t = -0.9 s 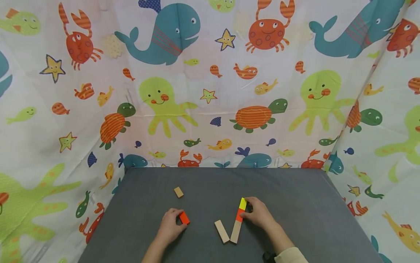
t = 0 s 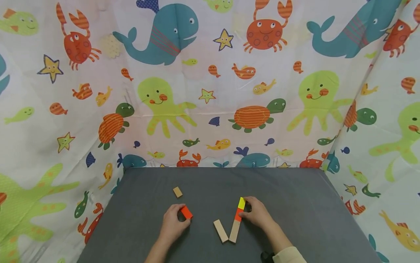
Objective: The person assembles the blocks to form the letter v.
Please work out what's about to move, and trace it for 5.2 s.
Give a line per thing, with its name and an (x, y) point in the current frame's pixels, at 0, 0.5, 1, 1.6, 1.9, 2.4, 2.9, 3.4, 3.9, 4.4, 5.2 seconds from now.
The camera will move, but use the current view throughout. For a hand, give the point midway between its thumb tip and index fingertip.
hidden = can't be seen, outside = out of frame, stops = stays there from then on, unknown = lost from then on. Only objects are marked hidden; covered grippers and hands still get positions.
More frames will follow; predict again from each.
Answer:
red rectangular block: (186, 213) (191, 209) (192, 209) (198, 210) (201, 211) (206, 210) (210, 211) (212, 212) stops
left hand: (190, 211) (194, 207) (196, 207) (201, 208) (204, 209) (209, 209) (213, 209) stops

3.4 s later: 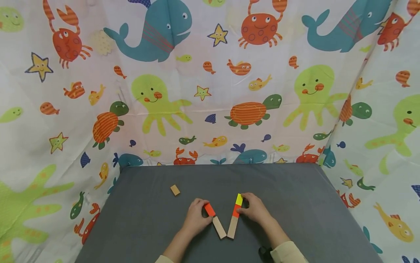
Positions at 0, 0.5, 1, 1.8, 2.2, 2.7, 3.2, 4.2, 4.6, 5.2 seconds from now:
left hand: (212, 209) (213, 210) (213, 208) (213, 208) (205, 200) (199, 196) (189, 192) (180, 188) stops

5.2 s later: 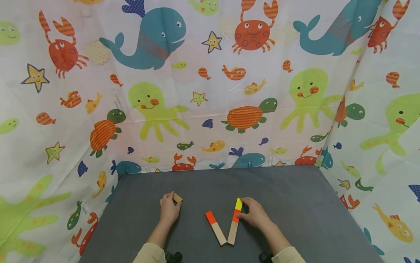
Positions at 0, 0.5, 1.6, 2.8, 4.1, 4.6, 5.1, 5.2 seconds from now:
short tan wooden block: (178, 198) (180, 199) (190, 197) (200, 199) (204, 203) stops
left hand: (179, 195) (182, 196) (194, 195) (204, 197) (208, 202) stops

